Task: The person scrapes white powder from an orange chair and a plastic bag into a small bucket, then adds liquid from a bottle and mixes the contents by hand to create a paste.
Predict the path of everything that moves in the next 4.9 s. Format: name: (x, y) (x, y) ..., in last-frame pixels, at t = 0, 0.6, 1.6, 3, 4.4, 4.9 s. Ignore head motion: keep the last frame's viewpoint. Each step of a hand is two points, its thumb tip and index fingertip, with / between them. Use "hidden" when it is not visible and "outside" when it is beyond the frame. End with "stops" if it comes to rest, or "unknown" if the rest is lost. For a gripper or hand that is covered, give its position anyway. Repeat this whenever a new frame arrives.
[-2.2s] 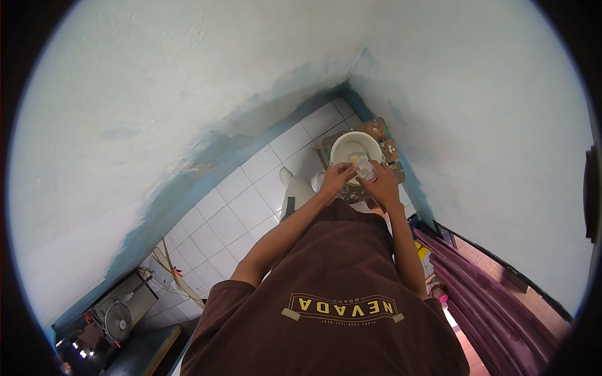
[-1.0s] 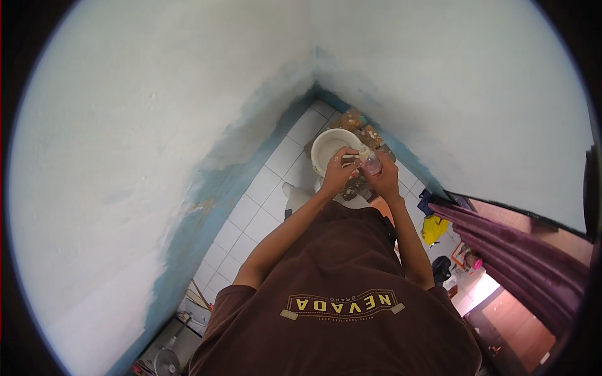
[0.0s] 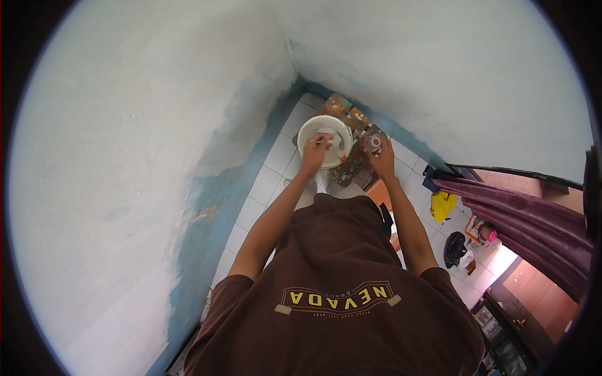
paintbrush with red-tipped handle: (337, 148) (337, 148) (330, 141) (323, 155) (312, 144) (318, 157)
left hand: (330, 139)/(335, 138) (293, 152)/(293, 148) (317, 158)/(303, 133) stops
right hand: (367, 149)/(375, 136) (374, 165)/(382, 157) (343, 155)/(345, 149) (336, 152)/(338, 150) (324, 146)/(328, 145) (327, 155)/(330, 152)

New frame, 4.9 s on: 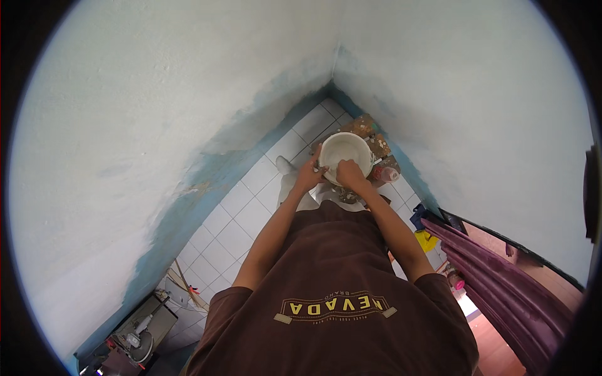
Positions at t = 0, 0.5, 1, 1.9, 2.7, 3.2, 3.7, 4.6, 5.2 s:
paintbrush with red-tipped handle: (335, 173) (339, 174) (345, 167) (336, 156) (347, 158) (347, 152) (343, 148) (343, 169) (346, 169)
left hand: (327, 169)/(319, 143) (327, 169)/(318, 144) (327, 168)/(318, 144) (328, 168)/(319, 144) (328, 168)/(317, 144) (328, 167)/(318, 145) (328, 167)/(320, 144) (329, 167)/(320, 144) (353, 169)/(357, 154)
right hand: (339, 170)/(342, 168) (346, 173)/(349, 172) (351, 168)/(352, 166) (339, 160)/(342, 159) (350, 160)/(353, 158) (353, 158)/(355, 155) (347, 156)/(350, 154) (347, 173)/(350, 171) (388, 184)/(393, 181)

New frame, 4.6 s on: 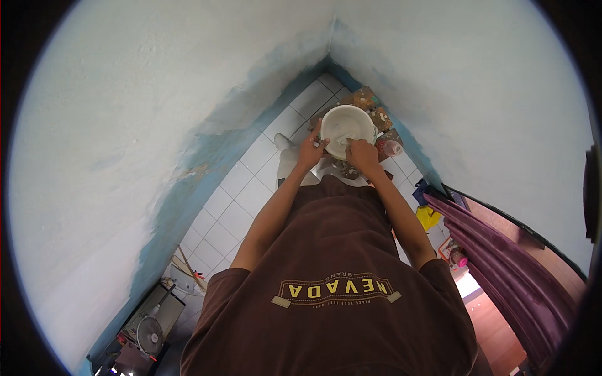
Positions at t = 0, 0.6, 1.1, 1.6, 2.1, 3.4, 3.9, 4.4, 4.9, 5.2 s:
clear plastic bottle with red label: (389, 148) (389, 148) (387, 150) (370, 151) (368, 157) (364, 153) (364, 152) (364, 151) (365, 157) (357, 159)
left hand: (329, 141)/(320, 118) (355, 142)/(358, 128) (378, 153)/(383, 137) (369, 174)/(371, 159) (367, 178)/(367, 165) (367, 176)/(370, 168) (368, 178)/(370, 169) (367, 176)/(369, 167) (360, 179)/(361, 161) (351, 177)/(351, 158)
right hand: (349, 148)/(352, 145) (392, 158)/(397, 155) (380, 154)/(391, 139) (365, 153)/(377, 134) (356, 155)/(366, 139) (354, 156)/(364, 140) (355, 155)/(365, 140) (354, 154)/(364, 138) (352, 154)/(364, 138) (345, 154)/(357, 143)

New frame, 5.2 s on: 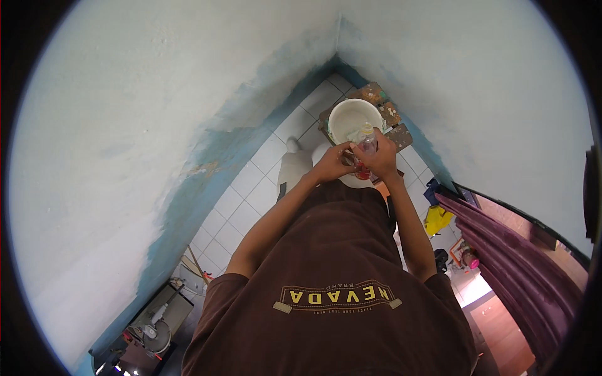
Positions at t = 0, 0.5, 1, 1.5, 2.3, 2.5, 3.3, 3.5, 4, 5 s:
clear plastic bottle with red label: (366, 150) (338, 173) (314, 236) (357, 266) (363, 265) (367, 251) (379, 230) (379, 230) (379, 230) hidden
left hand: (360, 168)/(360, 150) (328, 194)/(330, 175) (303, 246)/(310, 231) (343, 268)/(357, 264) (356, 263)/(361, 260) (361, 248)/(364, 247) (369, 238)/(368, 236) (360, 243)/(360, 244) (334, 234)/(338, 234) (298, 131)/(307, 130)
right hand: (354, 144)/(366, 133) (326, 182)/(342, 168) (304, 245)/(318, 238) (350, 277)/(365, 272) (365, 273)/(371, 264) (368, 259)/(373, 250) (381, 242)/(390, 234) (379, 254)/(390, 246) (378, 261)/(382, 256) (363, 171)/(362, 169)

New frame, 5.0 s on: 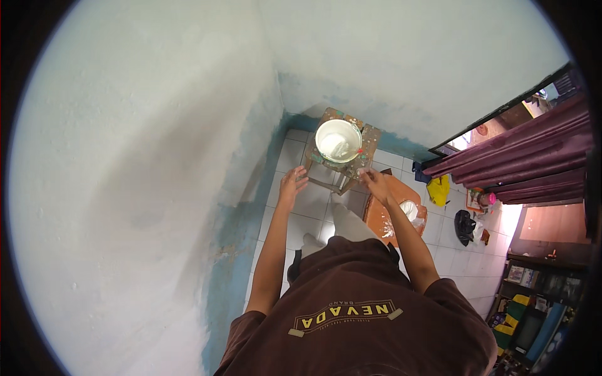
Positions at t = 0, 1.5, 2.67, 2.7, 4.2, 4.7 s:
small bucket of white paste: (339, 141) (321, 163) (311, 240) (313, 239) (307, 252) (304, 251)
paintbrush with red-tipped handle: (345, 149) (339, 153) (306, 261) (306, 268) (305, 269) (295, 261)
left hand: (297, 168)/(302, 167) (270, 150)/(281, 149) (284, 211)/(296, 202) (286, 212)/(296, 201) (284, 226)/(293, 220) (282, 227)/(291, 218)
right hand: (361, 170)/(359, 172) (344, 138)/(343, 136) (325, 244)/(315, 238) (324, 249)/(313, 245) (323, 255)/(317, 254) (316, 250)/(309, 249)

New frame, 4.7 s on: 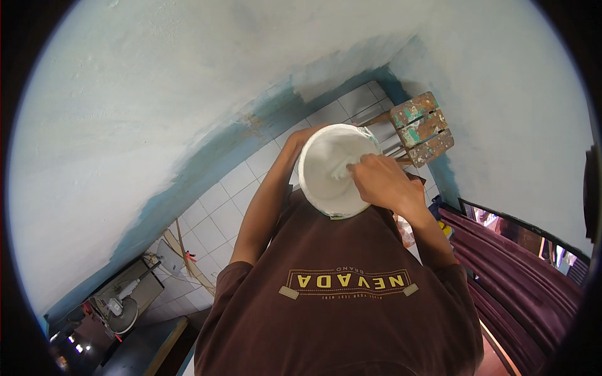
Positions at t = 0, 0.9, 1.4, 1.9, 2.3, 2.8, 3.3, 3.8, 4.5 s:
paintbrush with red-tipped handle: (341, 169) (329, 157) (326, 176) (325, 185) (332, 158) (323, 186) (341, 174) (333, 165) (343, 159)
left hand: (340, 136)/(351, 137) (350, 133)/(361, 138) (349, 126)/(358, 141) (347, 133)/(357, 141) (344, 134)/(354, 142) (339, 135)/(350, 141) (344, 139)/(353, 144) (350, 141)/(359, 145) (348, 144)/(357, 146)
right hand: (362, 176)/(355, 171) (347, 175)/(337, 161) (342, 183)/(332, 176) (346, 191)/(332, 181) (351, 177)/(342, 160) (344, 196)/(329, 186) (365, 188)/(363, 185) (353, 177)/(345, 167) (360, 179)/(357, 171)

